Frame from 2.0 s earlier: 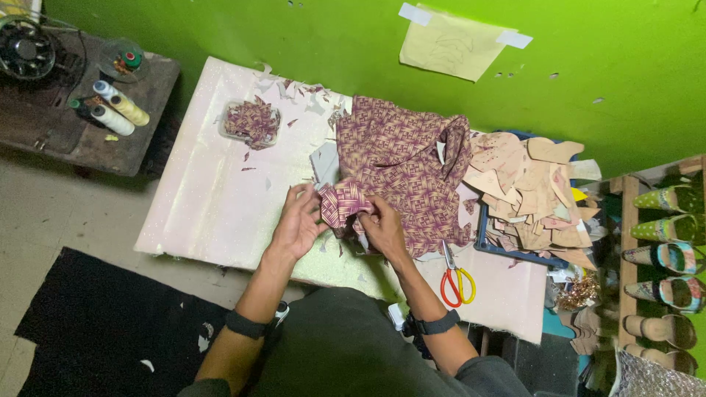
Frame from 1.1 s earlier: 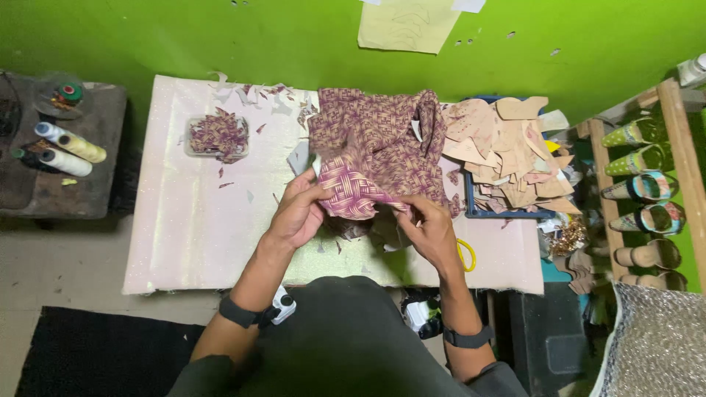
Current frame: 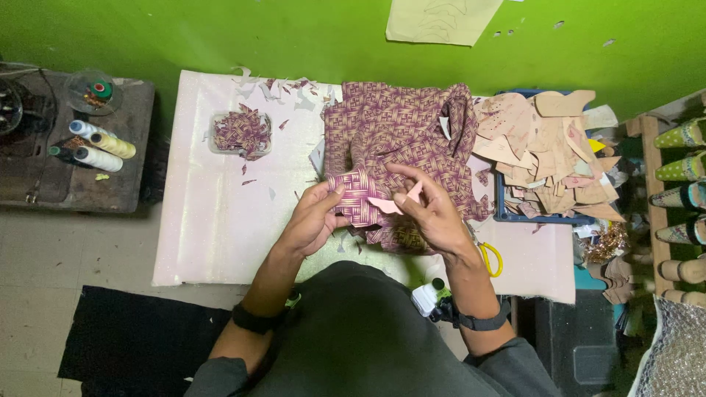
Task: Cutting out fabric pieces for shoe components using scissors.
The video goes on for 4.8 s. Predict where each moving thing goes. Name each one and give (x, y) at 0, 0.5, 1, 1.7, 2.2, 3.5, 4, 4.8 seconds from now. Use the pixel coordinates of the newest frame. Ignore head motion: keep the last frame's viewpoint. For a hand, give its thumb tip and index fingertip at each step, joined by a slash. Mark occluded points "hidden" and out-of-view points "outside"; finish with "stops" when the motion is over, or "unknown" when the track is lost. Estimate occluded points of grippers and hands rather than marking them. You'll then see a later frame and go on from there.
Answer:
purple and tan patterned fabric: (399, 157) (400, 156) (398, 158) (399, 157) (400, 157) (395, 154) (435, 149) (442, 156)
small pink pattern template: (394, 202) (370, 201) (364, 207) (356, 195) (359, 198) (345, 203) (372, 201) (379, 214)
left hand: (341, 186)/(356, 183) (337, 186)/(356, 182) (344, 191)/(358, 186) (347, 194)/(347, 174) (354, 199)/(351, 175) (345, 204)/(340, 182) (372, 201)/(365, 179) (377, 214)/(371, 194)
right hand: (397, 201)/(391, 169) (384, 196)/(387, 189) (373, 203)/(376, 199) (378, 202)/(376, 190) (380, 191)/(399, 184) (391, 208)/(396, 189) (468, 247)/(476, 242) (485, 267)/(494, 260)

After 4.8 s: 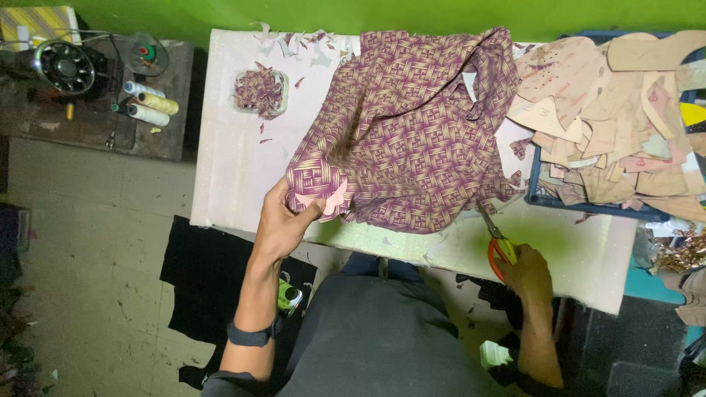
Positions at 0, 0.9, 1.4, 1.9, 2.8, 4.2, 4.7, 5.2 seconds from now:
purple and tan patterned fabric: (410, 135) (341, 159) (333, 166) (334, 163) (339, 155) stops
small pink pattern template: (328, 201) (281, 205) (270, 215) stops
scissors with red and yellow handles: (498, 238) (328, 279) (290, 260) (284, 256) (285, 254) (292, 252) stops
left hand: (324, 201)/(321, 178) (276, 206)/(273, 176) (265, 216)/(266, 186) (267, 219)/(265, 187) (267, 216)/(266, 179) (266, 214)/(264, 180) stops
right hand: (499, 258)/(515, 251) (338, 302)/(327, 285) (308, 280)/(291, 263) (301, 278)/(286, 260) (306, 274)/(284, 269) (301, 273)/(294, 272) (309, 278)/(295, 270) (310, 278)/(299, 273)

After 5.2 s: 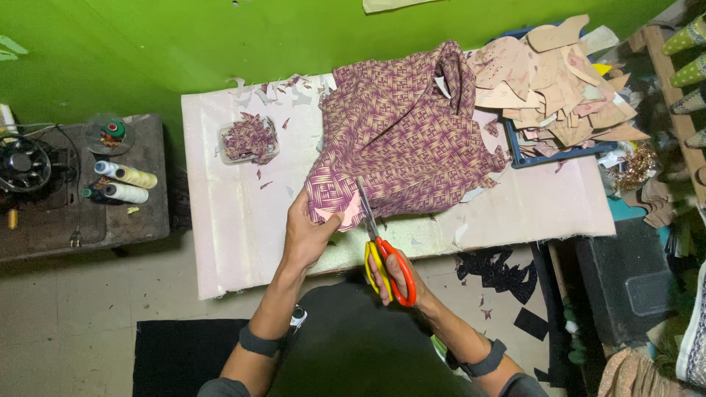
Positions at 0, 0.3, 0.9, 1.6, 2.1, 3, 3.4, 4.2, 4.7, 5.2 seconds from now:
purple and tan patterned fabric: (399, 136) (400, 135) (410, 135) (414, 133) (429, 128) (418, 120) stops
small pink pattern template: (345, 214) (342, 212) (354, 208) (364, 204) (382, 206) (368, 202) stops
scissors with red and yellow handles: (375, 238) (381, 241) (404, 232) (428, 217) (445, 205) (430, 189) (425, 185) (423, 184) (416, 190) (418, 193)
left hand: (342, 214)/(333, 185) (339, 213)/(330, 178) (350, 208)/(341, 161) (358, 204)/(351, 155) (375, 203)/(373, 155) (365, 201)/(362, 157) stops
right hand: (398, 256)/(372, 268) (402, 258)/(382, 270) (439, 249)/(401, 257) (468, 229)/(445, 236) (494, 208)/(453, 223) (480, 189)/(450, 194) (478, 183)/(441, 191) (475, 186)/(427, 193) (467, 208)/(426, 195) (475, 203)/(430, 200)

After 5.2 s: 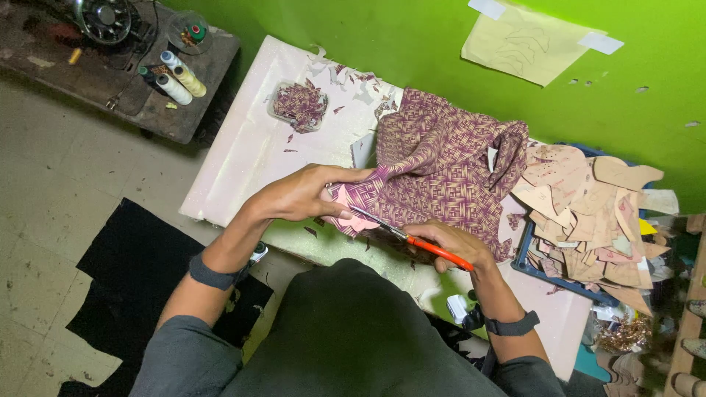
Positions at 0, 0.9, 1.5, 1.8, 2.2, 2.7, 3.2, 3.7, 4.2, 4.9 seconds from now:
small pink pattern template: (352, 218) (365, 232) (374, 236) (373, 230) (365, 227) (349, 222) (330, 215) (348, 197) (474, 230) (537, 229)
scissors with red and yellow handles: (405, 236) (405, 245) (404, 249) (396, 245) (384, 243) (365, 241) (368, 217) (420, 205) (564, 251) (629, 238)
left hand: (350, 218)/(372, 169) (362, 233)/(389, 184) (370, 236)/(392, 179) (368, 230)/(388, 178) (362, 226)/(382, 173) (345, 222)/(368, 174) (326, 217)/(346, 163) (336, 194)/(317, 111) (459, 217)/(462, 210) (528, 226)/(523, 209)
right hand: (446, 276)/(414, 249) (452, 278)/(413, 263) (441, 284)/(413, 266) (431, 284)/(398, 261) (404, 284)/(384, 260) (365, 270)/(357, 250) (351, 245)/(357, 234) (367, 215)/(392, 211) (491, 241)/(524, 247) (550, 236)/(592, 235)

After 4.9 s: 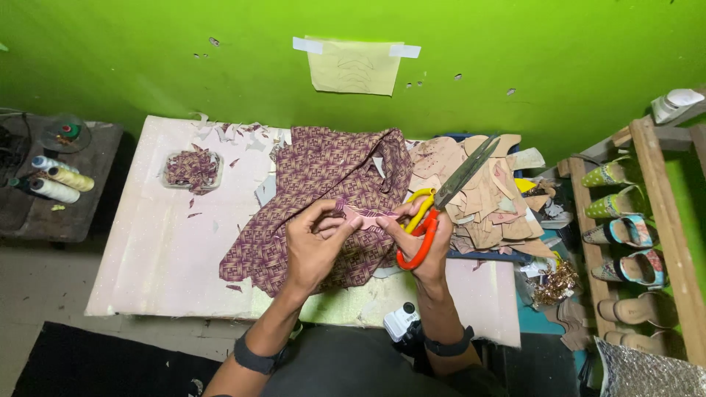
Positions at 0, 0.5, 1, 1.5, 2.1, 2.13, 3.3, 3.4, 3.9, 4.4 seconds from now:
small pink pattern template: (366, 219) (375, 205) (379, 195) (375, 192) (374, 190) (374, 189) (348, 187) (349, 189) (355, 202) (356, 202)
scissors with red and yellow handles: (436, 205) (448, 185) (452, 181) (449, 184) (443, 192) (442, 193) (411, 239) (407, 246) (397, 257) (396, 255)
left hand: (354, 219)/(349, 207) (365, 205)/(358, 190) (366, 194)/(356, 179) (377, 197)/(367, 181) (378, 207)/(366, 178) (378, 207)/(364, 177) (352, 204)/(348, 170) (351, 207)/(350, 170) (352, 218)/(362, 186) (355, 218)/(364, 184)
right hand: (382, 223)/(410, 211) (391, 204)/(416, 194) (396, 199)/(419, 188) (396, 200)/(416, 192) (391, 210)/(410, 203) (391, 210)/(410, 203) (405, 254)/(403, 245) (413, 273)/(399, 258) (393, 277)/(398, 269) (401, 279)/(399, 272)

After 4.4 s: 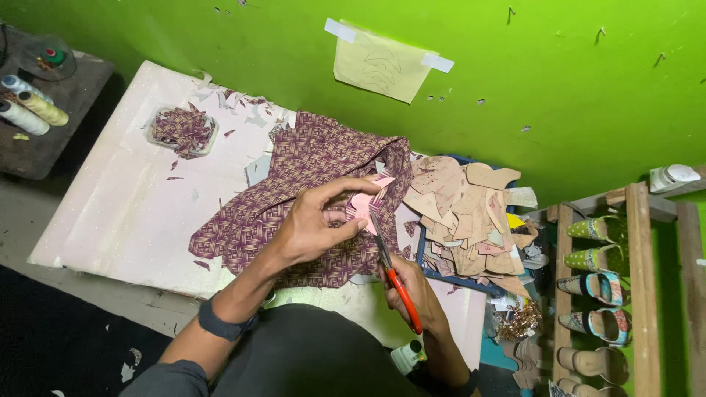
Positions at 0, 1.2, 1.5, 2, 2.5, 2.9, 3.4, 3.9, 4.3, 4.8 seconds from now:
small pink pattern template: (365, 204) (367, 209) (353, 206) (328, 225) (337, 237) (338, 241) (326, 232) (295, 234) (297, 256) (300, 261)
scissors with red and yellow handles: (388, 266) (387, 266) (411, 256) (415, 260) (414, 227) (409, 232) (409, 248) (389, 295) (385, 295) (382, 295)
left hand: (360, 220)/(377, 188) (364, 231)/(376, 191) (351, 227)/(360, 185) (305, 244)/(349, 220) (320, 254)/(361, 233) (315, 258)/(364, 241) (302, 246)/(355, 225) (269, 245)/(326, 235) (276, 269)/(332, 263) (275, 276)/(332, 274)
right hand: (392, 291)/(386, 283) (388, 298)/(384, 281) (417, 290)/(392, 271) (399, 291)/(399, 274) (373, 236)/(391, 235) (373, 237)/(391, 237) (387, 264)/(402, 261) (409, 329)/(391, 304) (406, 335)/(395, 300) (401, 337)/(393, 298)

